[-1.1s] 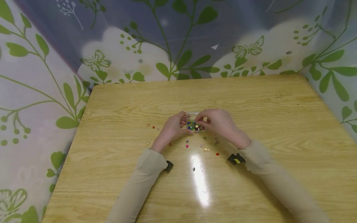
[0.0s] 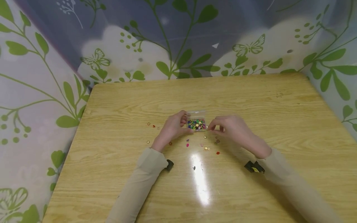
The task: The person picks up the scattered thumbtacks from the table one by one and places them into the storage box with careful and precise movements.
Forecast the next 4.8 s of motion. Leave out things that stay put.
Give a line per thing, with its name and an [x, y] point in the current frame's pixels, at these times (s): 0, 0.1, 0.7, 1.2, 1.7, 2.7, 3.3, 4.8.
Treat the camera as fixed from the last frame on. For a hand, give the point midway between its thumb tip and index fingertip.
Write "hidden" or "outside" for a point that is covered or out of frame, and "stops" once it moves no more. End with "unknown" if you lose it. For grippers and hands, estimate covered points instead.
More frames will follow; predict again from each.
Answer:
red thumbtack: [218, 153] [218, 153] [217, 153] [207, 126] [200, 123] hidden hidden hidden
silver thumbtack: [207, 127] [207, 127] [207, 127] hidden hidden hidden [207, 126] [197, 119]
right hand: [209, 130] [211, 138] [214, 150] [207, 126] [199, 121] [205, 118] [207, 125] [197, 118]

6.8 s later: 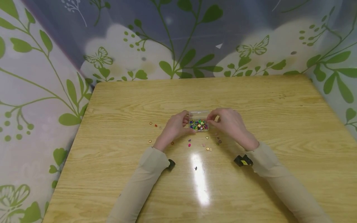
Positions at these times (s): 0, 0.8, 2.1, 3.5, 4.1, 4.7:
pale metallic thumbtack: [215, 134] [214, 134] [195, 121] hidden hidden hidden
gold thumbtack: [218, 144] [218, 144] [218, 144] [216, 143] [208, 128] [198, 117]
right hand: [206, 121] [213, 133] [195, 121] [215, 141] [208, 127] [199, 119]

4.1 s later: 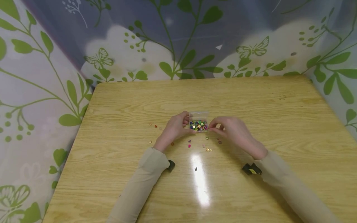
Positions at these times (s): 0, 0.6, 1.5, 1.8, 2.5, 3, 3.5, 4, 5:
gold thumbtack: [208, 129] [198, 118] hidden hidden hidden hidden hidden hidden hidden
dark copper thumbtack: [220, 142] [220, 142] [220, 142] [219, 143] [215, 132] [200, 123] [198, 121] hidden hidden
bronze thumbtack: [218, 139] [218, 139] [218, 139] [218, 139] [218, 139] [218, 139] [218, 139] [218, 139] [215, 132]
right hand: [208, 128] [199, 120] [217, 139] [217, 140] [214, 131] [200, 123] [199, 122] [209, 129] [214, 131]

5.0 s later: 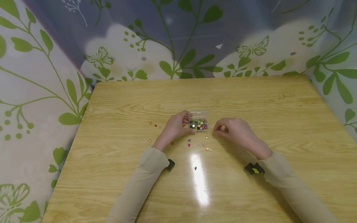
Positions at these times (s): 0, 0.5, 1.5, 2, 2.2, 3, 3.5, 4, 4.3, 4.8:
bronze thumbtack: [214, 131] [205, 124] hidden hidden hidden hidden hidden hidden hidden hidden
gold thumbtack: [207, 138] [207, 138] [207, 138] [207, 135] [208, 135] [202, 126] hidden hidden hidden hidden
dark thumbtack: [195, 168] [195, 168] [195, 168] [195, 168] [195, 168] [195, 168] [195, 168] [195, 168] [195, 169] [194, 158]
right hand: [213, 131] [204, 124] [206, 133] [206, 133] [208, 133] [202, 125] [205, 131] [194, 161] [193, 169] [195, 154]

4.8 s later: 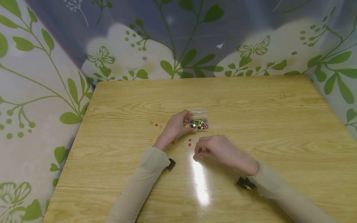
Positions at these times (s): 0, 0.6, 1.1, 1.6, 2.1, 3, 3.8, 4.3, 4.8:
dark thumbtack: [195, 158] [203, 125] [204, 124] hidden hidden hidden hidden hidden hidden
pale gold thumbtack: [211, 149] [211, 149] [211, 149] [211, 149] [210, 149] [205, 123] hidden hidden hidden
right hand: [195, 154] [203, 125] [204, 125] [206, 140] [208, 146] [205, 124] [206, 128] [205, 147] [207, 143]

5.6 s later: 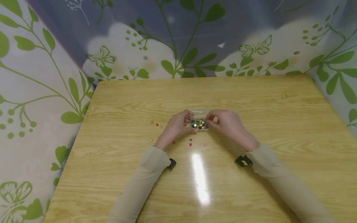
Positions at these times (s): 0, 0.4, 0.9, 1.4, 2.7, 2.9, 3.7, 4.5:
pale pink thumbtack: [205, 145] [205, 145] [205, 145] [204, 144] [199, 120] [199, 120] hidden hidden
right hand: [205, 121] [205, 121] [202, 135] [204, 143] [199, 121] [199, 120] [204, 110] [202, 121]

